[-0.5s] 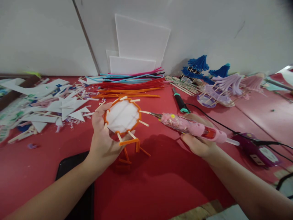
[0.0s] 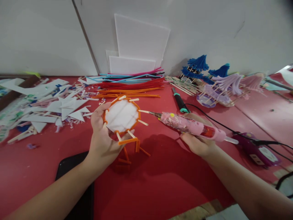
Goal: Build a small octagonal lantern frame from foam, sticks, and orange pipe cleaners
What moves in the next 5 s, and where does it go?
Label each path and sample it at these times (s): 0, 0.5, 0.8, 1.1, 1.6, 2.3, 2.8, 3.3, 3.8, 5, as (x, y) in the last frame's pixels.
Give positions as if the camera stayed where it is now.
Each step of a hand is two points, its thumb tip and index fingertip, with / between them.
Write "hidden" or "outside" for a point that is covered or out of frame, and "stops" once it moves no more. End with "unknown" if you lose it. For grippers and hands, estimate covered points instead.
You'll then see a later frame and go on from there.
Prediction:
octagonal foam and stick lantern frame: (122, 116) (119, 115) (118, 113) (118, 113) (123, 115) (129, 118) (130, 118) (131, 119) stops
pink hot glue gun: (188, 125) (173, 115) (172, 116) (175, 116) stops
short orange pipe cleaner piece: (145, 152) (145, 152) (145, 152) (143, 151) (159, 125) (163, 127) (164, 128) (163, 129) stops
left hand: (137, 131)/(118, 109) (133, 129)/(112, 103) (131, 125)/(110, 103) (130, 125)/(109, 104) unknown
right hand: (183, 133)/(184, 133) (179, 122)/(174, 115) (174, 122)/(169, 116) (143, 155)/(146, 151) (161, 127)/(159, 126) (164, 126)/(166, 126) (164, 127)/(166, 130) (163, 127)/(165, 131) stops

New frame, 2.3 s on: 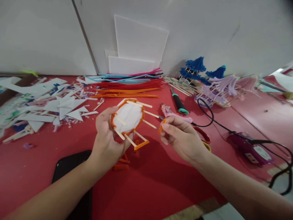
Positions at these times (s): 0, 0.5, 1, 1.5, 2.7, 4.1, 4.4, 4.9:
left hand: (132, 134)/(117, 110) (132, 134)/(118, 111) (131, 135)/(118, 111) (131, 135)/(121, 112) (130, 134)/(122, 112) stops
right hand: (163, 125)/(165, 125) (163, 126)/(165, 129) (162, 126)/(164, 131) (160, 128)/(163, 132) stops

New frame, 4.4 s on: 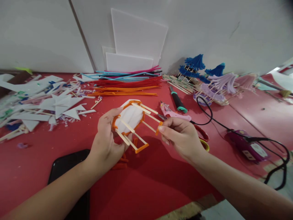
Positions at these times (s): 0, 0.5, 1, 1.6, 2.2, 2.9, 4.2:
octagonal foam and stick lantern frame: (130, 118) (130, 119) (130, 119) (132, 122) (133, 125) (128, 117) (119, 113)
pink hot glue gun: (172, 114) (172, 114) (172, 114) (172, 114) (172, 114) (172, 114) (183, 127)
short orange pipe cleaner piece: (159, 128) (159, 128) (160, 128) (153, 123) (147, 119) (132, 111) (121, 128)
right hand: (158, 127)/(163, 132) (158, 126)/(163, 132) (159, 125)/(165, 132) (162, 123)/(162, 126) (151, 135)/(148, 126) (148, 146)/(141, 120) (176, 130)/(172, 125)

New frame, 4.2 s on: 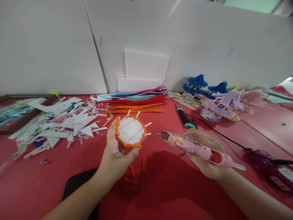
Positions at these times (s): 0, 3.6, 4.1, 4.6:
pink hot glue gun: (195, 147) (195, 144) (195, 145) (184, 134)
short orange pipe cleaner piece: (133, 145) (137, 157) (138, 157) hidden
left hand: (139, 145)/(122, 120) (138, 149)/(128, 124) (138, 149)/(129, 124) unknown
right hand: (187, 149)/(183, 144) (192, 148)/(190, 149) (193, 148)/(191, 150) (188, 139)/(183, 139)

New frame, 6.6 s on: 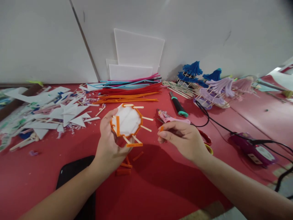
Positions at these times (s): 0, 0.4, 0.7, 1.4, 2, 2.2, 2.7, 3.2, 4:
short orange pipe cleaner piece: hidden (138, 148) (139, 149) (140, 151) (141, 151) (141, 151) (141, 151) (128, 138) (107, 118)
short orange pipe cleaner piece: (162, 129) (161, 132) (159, 133) (159, 133) (160, 132) (159, 132) (159, 132) (147, 134) (129, 136)
right hand: (159, 133)/(159, 131) (161, 130)/(162, 135) (159, 132)/(163, 140) (159, 131)/(164, 140) (158, 131)/(163, 139) (158, 132)/(163, 140) (158, 131)/(163, 141) (161, 128)/(159, 126) (162, 141)/(144, 139)

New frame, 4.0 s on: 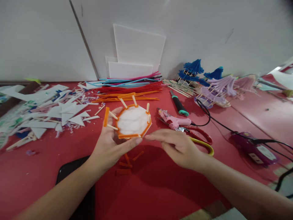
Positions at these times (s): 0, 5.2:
pink hot glue gun: (172, 121) (180, 129)
right hand: (163, 141)/(145, 139) (178, 132)/(174, 130)

